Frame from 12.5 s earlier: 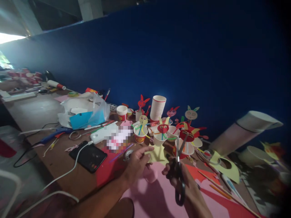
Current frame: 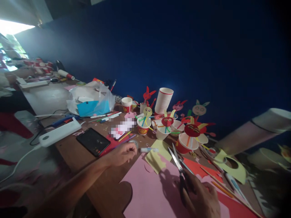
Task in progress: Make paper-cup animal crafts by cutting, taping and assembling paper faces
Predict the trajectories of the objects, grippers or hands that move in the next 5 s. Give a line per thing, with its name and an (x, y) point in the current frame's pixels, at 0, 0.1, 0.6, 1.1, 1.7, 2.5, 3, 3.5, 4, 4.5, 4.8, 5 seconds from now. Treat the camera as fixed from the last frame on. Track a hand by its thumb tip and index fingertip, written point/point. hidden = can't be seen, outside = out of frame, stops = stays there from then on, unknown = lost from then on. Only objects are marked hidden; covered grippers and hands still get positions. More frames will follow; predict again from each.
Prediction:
black-handled scissors: (181, 170) (180, 170) (178, 172) (177, 172) (177, 173) (197, 177) (180, 164) (164, 153) (171, 152) stops
yellow paper scrap with drawn circle: (157, 157) (157, 157) (157, 157) (157, 157) (157, 157) (163, 149) (155, 126) (167, 134) (176, 134) (172, 133) stops
left hand: (135, 154)/(136, 155) (133, 155)/(136, 156) (141, 156)/(141, 157) (129, 150)/(118, 158) (141, 159)/(136, 167) (153, 145)/(151, 149) (148, 129)/(146, 131) (158, 135)/(156, 138) (168, 139)/(166, 134) (166, 139)/(166, 133) stops
right hand: (181, 181)/(183, 171) (181, 181)/(184, 171) (182, 184)/(182, 172) (179, 185)/(181, 173) (180, 186)/(181, 173) (191, 192)/(188, 172) unknown

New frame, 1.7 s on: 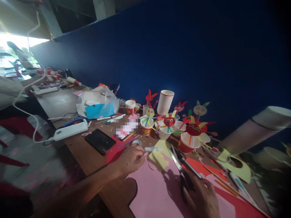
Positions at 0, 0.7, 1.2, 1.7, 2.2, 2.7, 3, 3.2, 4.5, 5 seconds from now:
black-handled scissors: (180, 170) (198, 170) (181, 159) (166, 149) (173, 149) stops
yellow paper scrap with drawn circle: (160, 156) (165, 145) (157, 123) (168, 130) (176, 131) (173, 130) (173, 131) (173, 132) (174, 133) (172, 130)
left hand: (145, 156)/(140, 163) (155, 142)/(154, 146) (150, 127)/(148, 129) (160, 133)/(158, 135) (169, 136)/(167, 132) (168, 136)/(167, 131) (167, 137)/(168, 131) (167, 137)/(168, 131) (169, 138)/(169, 133) (168, 133)/(168, 133)
right hand: (183, 181)/(184, 170) (192, 184)/(189, 167) unknown

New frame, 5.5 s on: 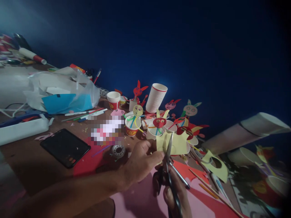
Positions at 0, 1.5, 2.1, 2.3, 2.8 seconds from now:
left hand: (165, 154)/(167, 152) (164, 157)/(165, 157) (161, 157)/(164, 157) (160, 156)/(162, 158) (158, 155)/(158, 156)

